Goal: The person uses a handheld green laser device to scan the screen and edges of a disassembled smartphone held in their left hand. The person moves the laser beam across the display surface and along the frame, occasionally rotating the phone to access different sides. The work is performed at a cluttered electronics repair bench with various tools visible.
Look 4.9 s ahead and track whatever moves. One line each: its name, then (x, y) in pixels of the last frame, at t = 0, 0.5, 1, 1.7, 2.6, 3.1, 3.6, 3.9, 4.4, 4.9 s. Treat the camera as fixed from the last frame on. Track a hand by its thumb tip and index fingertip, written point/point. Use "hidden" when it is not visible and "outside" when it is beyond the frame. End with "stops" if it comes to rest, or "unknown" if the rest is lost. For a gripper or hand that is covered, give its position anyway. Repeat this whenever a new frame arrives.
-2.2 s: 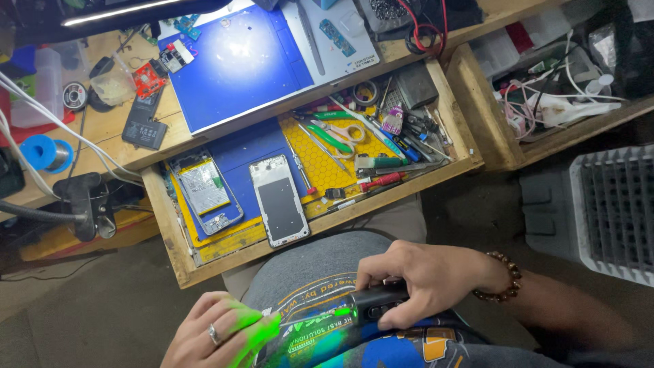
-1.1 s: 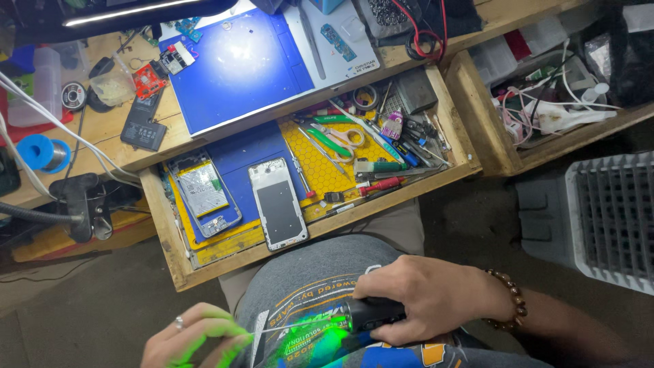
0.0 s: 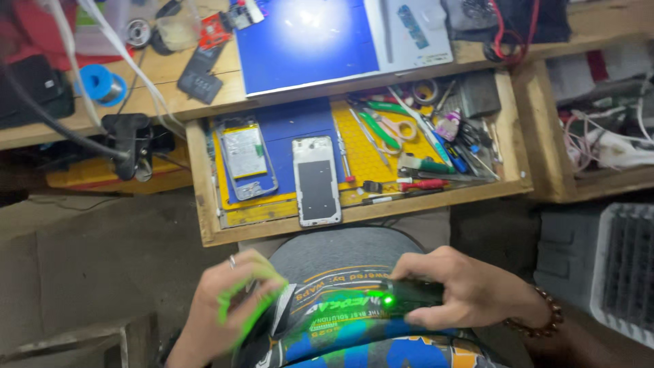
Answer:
black handheld tool with green light: (414, 296) (402, 227) (392, 220) (388, 197) (377, 191) (391, 187) (375, 238) (373, 240) (359, 246) (357, 246)
silver phone frame with black panel: (317, 181) (317, 181) (318, 176) (325, 189) (322, 222) (301, 182) (297, 177) (295, 177) (298, 177) (301, 177)
left hand: (275, 286)/(272, 285) (297, 183)/(278, 164) (306, 182)/(296, 161) (239, 155)/(311, 152) (286, 156)/(353, 183) (263, 160)/(294, 138) (259, 156)/(299, 142) (256, 156)/(297, 143) (258, 158)/(297, 145) (263, 159)/(302, 148)
right hand: (418, 320)/(406, 291) (407, 194)/(390, 209) (390, 201)/(369, 197) (385, 193)/(369, 184) (378, 211)/(355, 189) (383, 170)/(376, 172) (369, 224)/(363, 230) (365, 226)/(360, 231) (350, 241)/(345, 240) (349, 243)/(343, 239)

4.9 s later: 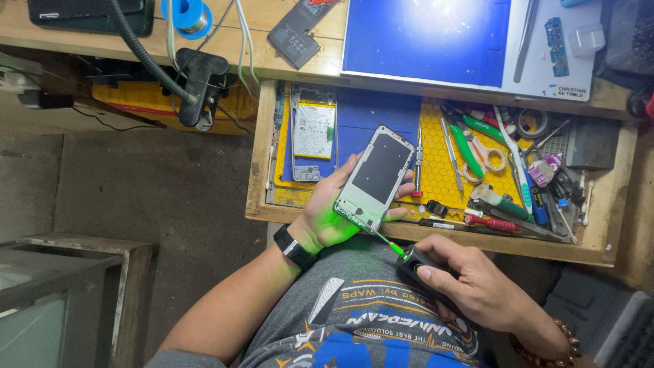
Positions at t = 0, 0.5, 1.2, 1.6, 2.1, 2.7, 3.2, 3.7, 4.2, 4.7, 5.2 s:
black handheld tool with green light: (427, 277) (428, 273) (436, 259) (439, 251) (448, 241) (453, 241) (458, 247) (465, 252) (465, 249) (463, 256) (457, 259)
silver phone frame with black panel: (374, 179) (373, 180) (377, 184) (378, 186) (383, 192) (386, 191) (383, 190) (386, 192) (383, 192) (385, 195) (379, 201)
left hand: (354, 153)/(397, 154) (355, 155)/(399, 156) (360, 157)/(401, 159) (365, 156)/(406, 161) (369, 163)/(410, 167) (371, 164)/(405, 161) (369, 163)/(405, 160) (372, 168)/(404, 165) (371, 167)/(401, 162) (370, 164)/(404, 162) (357, 151)/(396, 145)
right hand: (421, 272)/(410, 262) (422, 264)/(412, 262) (431, 243)/(421, 235) (434, 234)/(424, 233) (443, 220)/(436, 222) (451, 220)/(444, 218) (455, 228)/(445, 227) (460, 233)/(453, 233) (457, 233)/(452, 227) (456, 239)/(449, 234) (454, 245)/(447, 236)

